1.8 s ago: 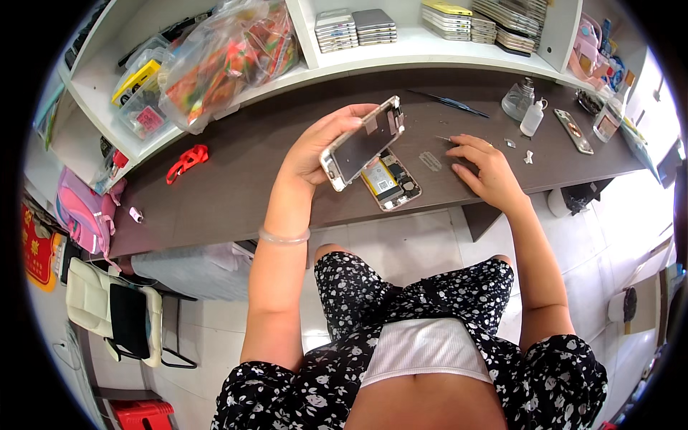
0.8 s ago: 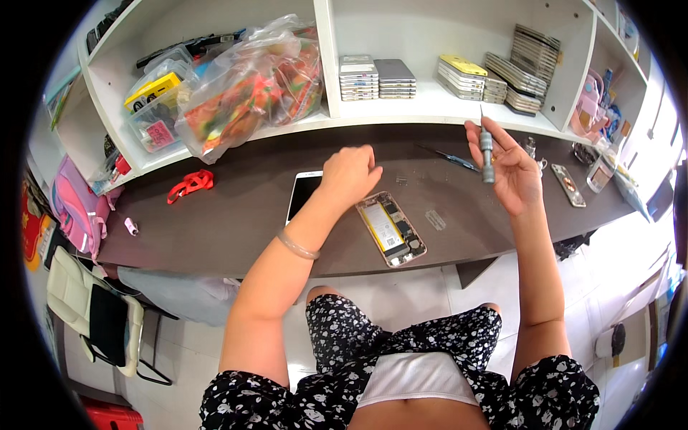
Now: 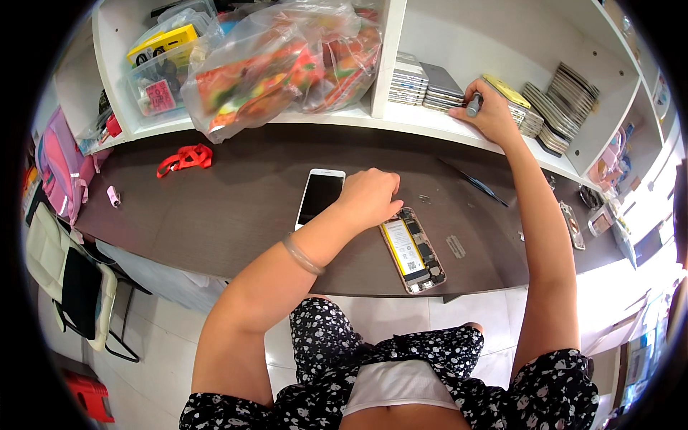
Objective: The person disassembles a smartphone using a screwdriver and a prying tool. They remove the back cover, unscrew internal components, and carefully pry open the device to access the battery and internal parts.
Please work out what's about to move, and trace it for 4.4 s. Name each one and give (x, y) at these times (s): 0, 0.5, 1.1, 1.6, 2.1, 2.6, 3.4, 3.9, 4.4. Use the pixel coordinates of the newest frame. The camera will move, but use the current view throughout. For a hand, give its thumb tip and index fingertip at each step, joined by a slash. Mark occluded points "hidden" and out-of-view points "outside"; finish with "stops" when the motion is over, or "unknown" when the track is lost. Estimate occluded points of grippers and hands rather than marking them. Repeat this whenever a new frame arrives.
short gray screwdriver: (474, 103) (472, 88) (459, 106) (513, 166) (492, 186) (441, 190) (413, 207) stops
black smartphone: (441, 78) (441, 78) (441, 85) (443, 134) (396, 173) (351, 161) (353, 175) stops
left hand: (398, 203)/(389, 194) (398, 205)/(390, 195) (398, 203)/(390, 192) (441, 225)/(426, 161) (390, 149)/(419, 138) (325, 122)/(372, 129) (334, 137)/(374, 153) (332, 137)/(371, 152) (333, 138)/(368, 153)
right hand: (451, 110)/(470, 98) (454, 91)/(458, 76) (454, 104)/(451, 85) (494, 146)/(491, 132) (486, 175)/(479, 156) (439, 210)/(427, 158) (414, 216)/(396, 198) stops

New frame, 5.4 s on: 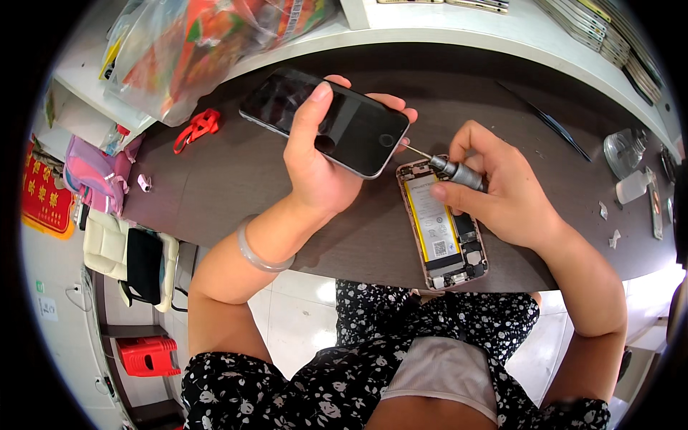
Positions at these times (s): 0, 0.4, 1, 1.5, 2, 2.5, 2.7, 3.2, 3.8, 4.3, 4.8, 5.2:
short gray screwdriver: (451, 171) (438, 133) (479, 131) (566, 157) (634, 216) (631, 210) (636, 224) stops
black smartphone: (326, 121) (330, 110) (339, 110) (332, 100) (346, 106) (345, 110) (351, 108) (346, 100) (351, 110) (352, 109) (357, 112) (358, 112)
left hand: (303, 86)/(354, 75) (309, 72)/(348, 81) (308, 68)/(353, 89) (302, 64)/(349, 81) (329, 66)/(374, 85) (334, 67)/(377, 86) (344, 66)/(381, 85) (335, 59)/(374, 78) (338, 64)/(380, 85) (338, 63)/(384, 87) (345, 65)/(393, 89) (346, 65)/(394, 91)
right hand: (435, 189)/(457, 171) (457, 124)/(446, 136) (479, 94)/(462, 116) (572, 183)/(574, 160) (635, 228)/(643, 213) (635, 221)/(644, 213) (637, 220)/(650, 210) (573, 131)/(570, 114) (558, 123)/(554, 115) (560, 119)/(554, 111) (558, 125)/(556, 112) (560, 126)/(557, 113)

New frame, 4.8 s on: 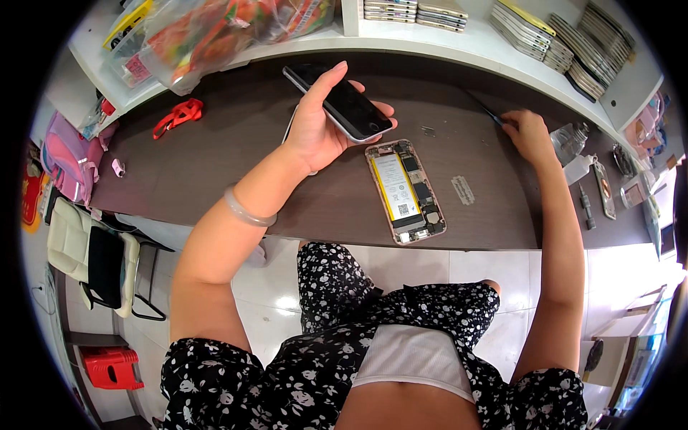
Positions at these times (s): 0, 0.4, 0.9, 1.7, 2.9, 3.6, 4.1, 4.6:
black smartphone: (339, 101) (339, 101) (339, 103) (337, 103) (622, 304) (626, 339) (620, 364) (625, 368)
left hand: (334, 63)/(368, 85) (335, 63)/(370, 87) (333, 62)/(368, 86) (327, 63)/(361, 88) (630, 304)/(613, 318) (638, 326)/(620, 355) (628, 357)/(615, 376) (632, 361)/(621, 377)
right hand: (506, 126)/(505, 117) (508, 127)/(505, 117) (508, 126)/(505, 114) (489, 115)/(492, 108) (594, 330)/(594, 333) (615, 356)/(619, 354) (615, 375)/(617, 373) (620, 380)/(621, 378)

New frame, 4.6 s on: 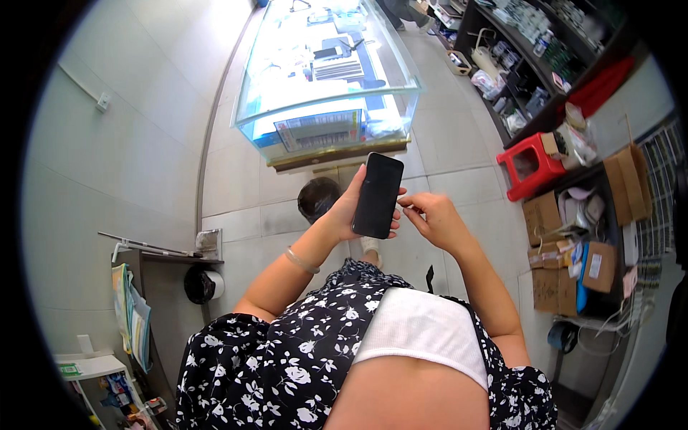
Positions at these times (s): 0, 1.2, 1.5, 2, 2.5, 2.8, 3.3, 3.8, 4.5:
black smartphone: (377, 196) (363, 169) (388, 243) (417, 389) outside outside outside outside outside
silver dimpled screwdriver: hidden hidden (324, 26) (348, 394) outside outside outside outside outside
gray metal screwdriver: hidden hidden hidden (368, 387) outside outside outside outside hidden
left hand: (360, 163)/(404, 190) (334, 185)/(353, 151) (367, 277)/(369, 222) (408, 423)/(390, 382) outside outside outside outside outside
right hand: (410, 208)/(405, 201) (351, 44)/(349, 47) (325, 33)/(318, 30) (363, 390)/(352, 401) outside outside outside outside outside

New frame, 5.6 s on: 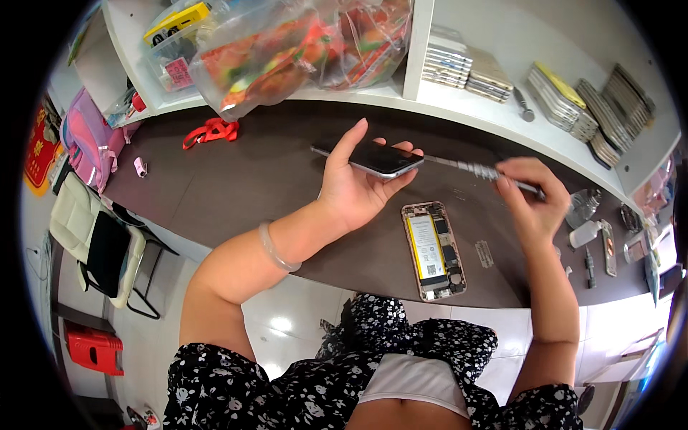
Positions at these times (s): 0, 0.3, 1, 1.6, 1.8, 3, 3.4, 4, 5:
black smartphone: (369, 157) (365, 158) (368, 160) (357, 155) (351, 153) stops
silver dimpled screwdriver: (485, 172) (470, 192) (470, 187) (465, 186) (459, 182) (456, 181) stops
left hand: (356, 120)/(385, 141) (343, 118)/(384, 142) (349, 121)/(388, 145) (356, 125)/(379, 137) (361, 130)/(372, 132) (363, 131)/(373, 136) stops
right hand: (498, 178)/(506, 170) (484, 202)/(493, 194) (484, 195)/(493, 189) (471, 194)/(478, 184) (466, 193)/(470, 192) (461, 186)/(468, 192) (460, 191)/(468, 192) (463, 180)/(467, 185) (461, 185)/(464, 187)

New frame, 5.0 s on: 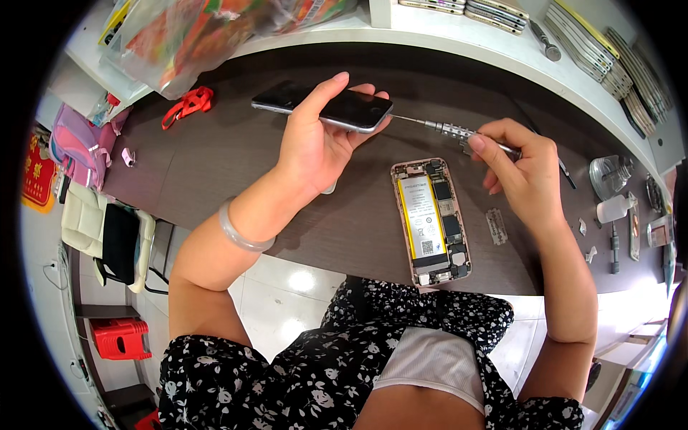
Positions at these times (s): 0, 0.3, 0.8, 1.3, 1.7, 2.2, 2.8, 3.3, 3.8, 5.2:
right hand: (471, 142)/(475, 144) (479, 135)/(485, 131) (479, 146)/(484, 135) (469, 145)/(476, 139) (469, 146)/(475, 140) (464, 147)/(473, 139) (460, 148)/(471, 152) (455, 152)/(464, 142) (463, 136)/(469, 159) (461, 146)/(466, 156)

